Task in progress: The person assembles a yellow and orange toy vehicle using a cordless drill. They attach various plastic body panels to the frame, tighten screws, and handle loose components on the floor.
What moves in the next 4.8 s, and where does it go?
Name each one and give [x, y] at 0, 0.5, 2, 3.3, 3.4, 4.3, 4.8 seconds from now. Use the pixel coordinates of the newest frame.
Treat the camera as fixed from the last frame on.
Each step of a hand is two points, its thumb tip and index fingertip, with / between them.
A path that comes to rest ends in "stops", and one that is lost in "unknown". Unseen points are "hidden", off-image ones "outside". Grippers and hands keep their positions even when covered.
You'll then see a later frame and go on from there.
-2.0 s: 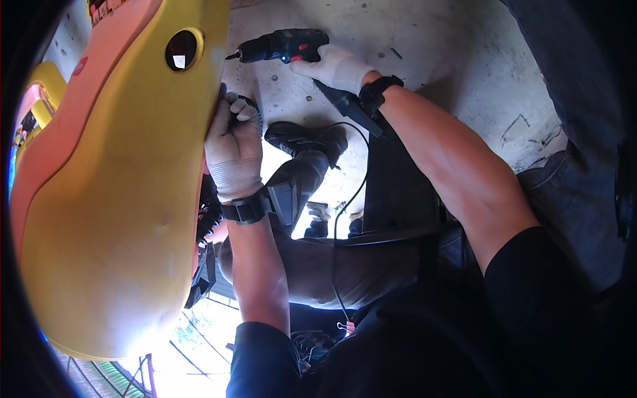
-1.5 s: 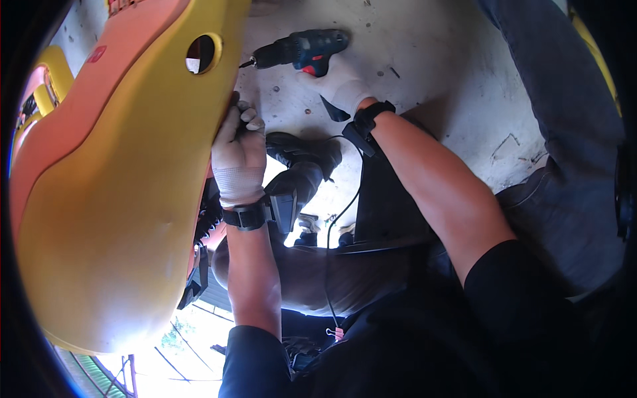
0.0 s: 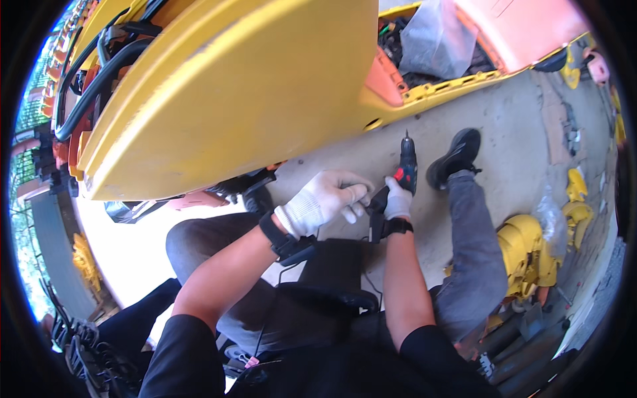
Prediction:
cordless drill: [403, 174] [480, 143] [480, 153] [481, 30] [480, 34] stops
clear plastic bag of screws: [436, 42] [436, 42] [436, 42] [436, 42] [436, 42] [441, 25] [436, 27]
left hand: [365, 188]/[368, 191] [371, 196]/[376, 199] [372, 212]/[389, 211] [370, 192]/[383, 194] [367, 194]/[380, 195] stops
right hand: [388, 177]/[392, 178] [463, 147]/[467, 148] [477, 167]/[470, 168] [449, 22]/[462, 30] [431, 22]/[450, 29] outside [439, 69]/[441, 61]

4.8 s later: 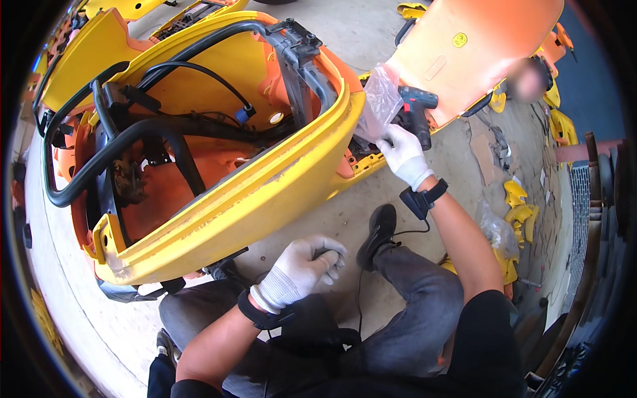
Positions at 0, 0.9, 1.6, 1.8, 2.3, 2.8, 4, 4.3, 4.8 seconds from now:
clear plastic bag of screws: [378, 104] [376, 104] [376, 113] [375, 116] [366, 117] hidden [405, 119] [358, 114] [357, 115]
right hand: [380, 141]/[382, 134] [396, 94]/[390, 88] [381, 106]/[377, 106] [363, 122]/[364, 116] [361, 129]/[357, 118] [334, 107]/[334, 103] [355, 100]/[355, 105] [350, 120]/[349, 111] [344, 114]/[343, 109]

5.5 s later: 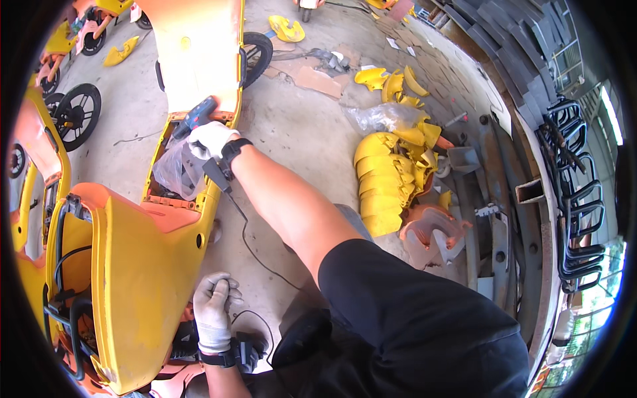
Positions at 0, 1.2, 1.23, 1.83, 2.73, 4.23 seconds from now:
handful of small dark screws: hidden [217, 284] [217, 286] [212, 285] [226, 300] hidden
left hand: [223, 282]/[228, 276] [190, 272]/[212, 258] [191, 272]/[212, 259] [208, 283]/[219, 271] [216, 285]/[228, 283] [220, 276]/[228, 267]
right hand: [189, 139]/[193, 141] [218, 285]/[210, 285] [218, 286]/[209, 287] [202, 282]/[195, 279] [207, 224]/[213, 213] [422, 193]/[425, 190]

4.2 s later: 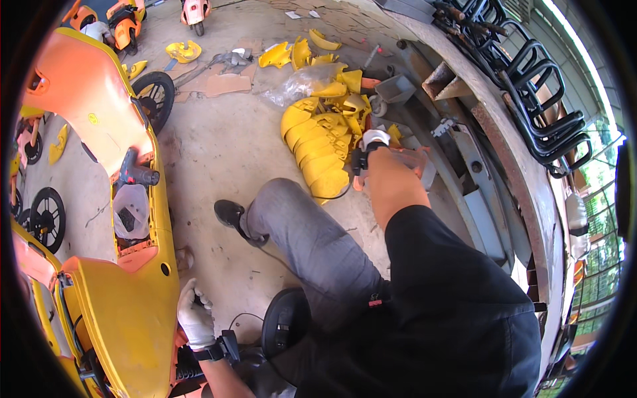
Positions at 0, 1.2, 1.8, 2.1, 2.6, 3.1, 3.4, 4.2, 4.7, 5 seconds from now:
cordless drill: [133, 171] [133, 171] [133, 171] [133, 171] [133, 171] [133, 171] [133, 171] [143, 160] [119, 113] [117, 196]
left hand: [188, 289]/[193, 279] [194, 278]/[201, 276] [197, 282]/[205, 281] [196, 288]/[202, 284] [193, 301]/[198, 295] [187, 308]/[196, 305] [193, 306]/[204, 308] [199, 285]/[210, 287] [191, 283]/[200, 280] [192, 287]/[205, 287]
right hand: [363, 140]/[366, 136] [176, 216]/[177, 213] [177, 216]/[177, 209] [166, 214]/[170, 204] [154, 223]/[163, 215] [153, 228]/[161, 220] [189, 173]/[195, 170] [157, 162]/[164, 159] [146, 117]/[153, 117] [134, 177]/[128, 178]

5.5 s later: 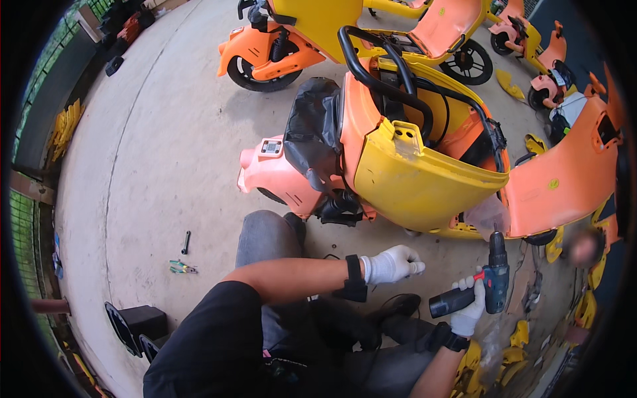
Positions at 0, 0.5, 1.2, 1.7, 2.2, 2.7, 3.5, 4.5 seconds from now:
cordless drill: [486, 282] [478, 279] [470, 271] [481, 265] [488, 265] stops
left hand: [424, 267]/[416, 274] [406, 272]/[407, 275] [368, 232]/[371, 238] [359, 195]/[363, 211] [340, 150]/[351, 165] [340, 123]/[336, 118] [350, 145]/[343, 123] [368, 151]/[366, 126]
right hand: [482, 280]/[480, 268] [472, 272]/[469, 260] [473, 257]/[466, 249] [484, 251]/[477, 246] [489, 243]/[481, 241] [487, 243]/[482, 239] [482, 239]/[477, 235] [485, 244]/[480, 239]

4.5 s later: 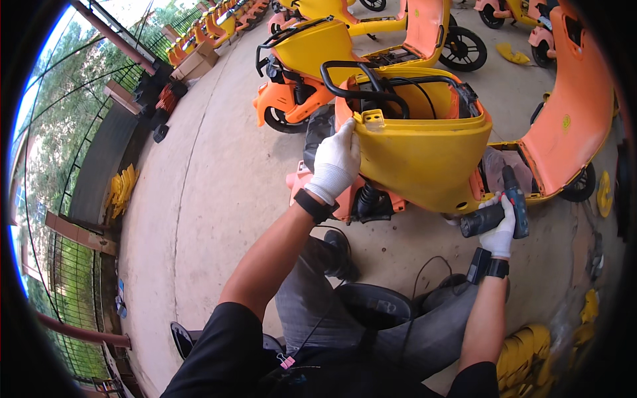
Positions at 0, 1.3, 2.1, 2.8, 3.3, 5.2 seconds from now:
left hand: [355, 135]/[352, 120] [357, 99]/[337, 116] [366, 115]/[343, 116] [369, 113]/[346, 114] [333, 89]/[333, 106] [363, 70]/[365, 83]

